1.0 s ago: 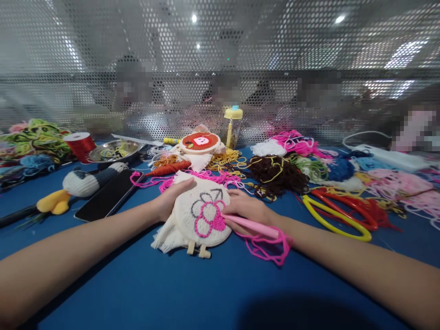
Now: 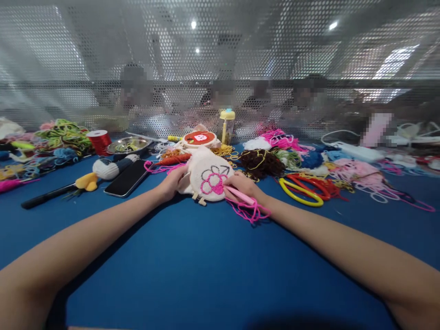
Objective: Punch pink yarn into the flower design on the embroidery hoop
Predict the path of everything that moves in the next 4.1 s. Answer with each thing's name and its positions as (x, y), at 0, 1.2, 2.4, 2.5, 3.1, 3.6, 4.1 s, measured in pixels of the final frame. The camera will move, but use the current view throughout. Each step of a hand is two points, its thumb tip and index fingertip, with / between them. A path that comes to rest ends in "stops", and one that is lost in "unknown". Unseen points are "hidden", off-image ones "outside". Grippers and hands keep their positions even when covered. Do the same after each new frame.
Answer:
pink punch needle threaded with pink yarn: (241, 195) (277, 258) (279, 257) (281, 257) (260, 269) (258, 255) (280, 239)
right hand: (224, 188)/(225, 192) (234, 243)/(234, 247) (233, 238)/(237, 248) (234, 238)/(236, 246) (221, 240)/(227, 246) (225, 235)/(225, 237) (240, 225)/(240, 229)

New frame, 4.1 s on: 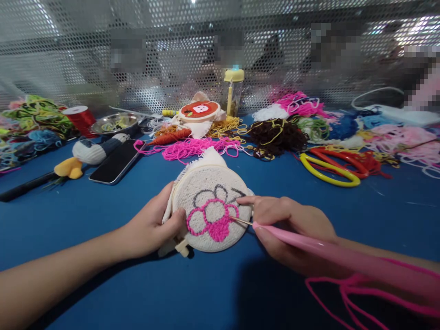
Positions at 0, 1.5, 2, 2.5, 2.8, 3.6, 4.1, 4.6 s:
pink punch needle threaded with pink yarn: (333, 254) (324, 251) (311, 264) (317, 269) (324, 268) (282, 278) (336, 257) (336, 257)
left hand: (186, 207)/(194, 181) (187, 211)/(195, 192) (187, 213)/(196, 187) (189, 218)/(198, 191) (188, 216)/(196, 192) unknown
right hand: (259, 223)/(261, 232) (260, 224)/(263, 238) (249, 233)/(255, 243) (250, 235)/(254, 242) (251, 231)/(254, 238) (238, 226)/(232, 231) (257, 228)/(261, 240) (256, 228)/(263, 242)

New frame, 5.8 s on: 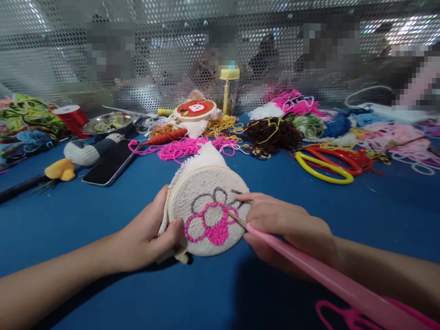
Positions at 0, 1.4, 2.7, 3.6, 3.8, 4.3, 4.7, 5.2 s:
embroidery hoop with flower design on white cloth: (210, 211) (210, 211) (213, 217) (223, 183) (221, 179) (208, 143) (207, 142) (211, 147)
pink punch needle threaded with pink yarn: (322, 274) (343, 258) (284, 276) (258, 215) (249, 197) (235, 152) (236, 155) (255, 139)
left hand: (184, 217)/(192, 193) (184, 218)/(192, 188) (188, 243)/(204, 204) (188, 193)/(180, 188) (200, 199)/(192, 195) (204, 157)/(193, 135) (201, 149)/(191, 125) (198, 153)/(201, 136)
right hand: (246, 236)/(257, 246) (259, 225)/(272, 245) (243, 222)/(237, 228) (240, 195)/(237, 195) (237, 187)/(234, 186) (219, 151)/(220, 151) (217, 154)/(220, 154) (225, 148)/(226, 149)

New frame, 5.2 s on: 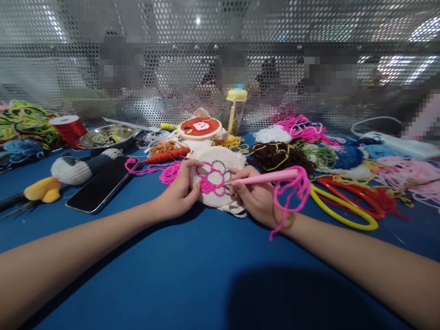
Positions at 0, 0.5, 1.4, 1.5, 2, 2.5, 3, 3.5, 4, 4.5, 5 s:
pink punch needle threaded with pink yarn: (266, 178) (273, 184) (269, 193) (265, 201) (254, 190) (252, 201) (273, 183) (275, 181) (261, 207) (258, 203) (248, 204)
left hand: (200, 184)/(204, 167) (199, 183)/(205, 169) (201, 190)/(209, 175) (201, 192)/(210, 177) (200, 188)/(207, 175) (200, 191)/(209, 179) (199, 187)/(206, 177) (199, 186)/(207, 177) (200, 188)/(208, 179) (201, 188)/(209, 180) (200, 191)/(210, 183)
right hand: (231, 183)/(232, 184) (231, 186)/(235, 188) (225, 188)/(242, 198) (221, 193)/(239, 201) (233, 189)/(228, 190) (229, 193)/(224, 194) (239, 187)/(243, 189) (241, 186)/(247, 188) (229, 194)/(236, 198) (232, 195)/(236, 199) (227, 193)/(230, 197)

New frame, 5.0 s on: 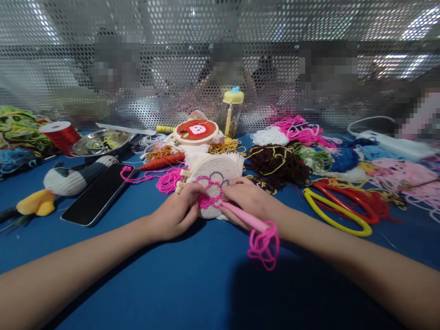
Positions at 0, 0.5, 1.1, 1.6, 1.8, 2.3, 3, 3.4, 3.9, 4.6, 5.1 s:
pink punch needle threaded with pink yarn: (244, 216) (271, 193) (258, 204) (257, 216) (254, 214) (246, 224) (225, 238) (240, 223) (261, 206) (276, 209) (271, 212)
right hand: (223, 205)/(227, 208) (236, 199)/(240, 199) (228, 206)/(237, 206) (228, 210)/(237, 214) (224, 212)/(234, 212) (230, 209)/(225, 213) (228, 222)/(223, 225) (223, 210)/(227, 215) (230, 203)/(235, 206) (233, 202)/(241, 209) (236, 207)/(239, 208)

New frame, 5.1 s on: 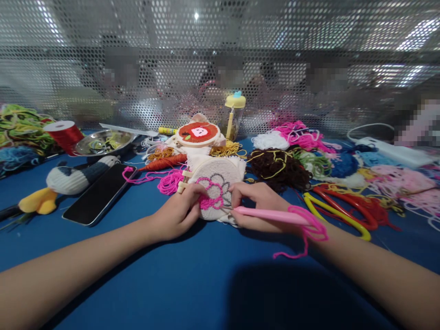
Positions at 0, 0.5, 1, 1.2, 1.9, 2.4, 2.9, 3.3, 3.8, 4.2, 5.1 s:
pink punch needle threaded with pink yarn: (272, 215) (266, 214) (261, 216) (258, 217) (253, 232) (246, 228) (271, 212) (274, 211) (267, 217) (254, 224) (241, 233)
right hand: (237, 210)/(240, 211) (232, 216)/(236, 220) (229, 211)/(237, 214) (227, 215)/(236, 217) (228, 218)/(228, 221) (224, 213)/(226, 218) (236, 207)/(238, 211) (236, 208)/(237, 210) (230, 209)/(232, 212) (225, 213)/(229, 217) (221, 214)/(222, 218)

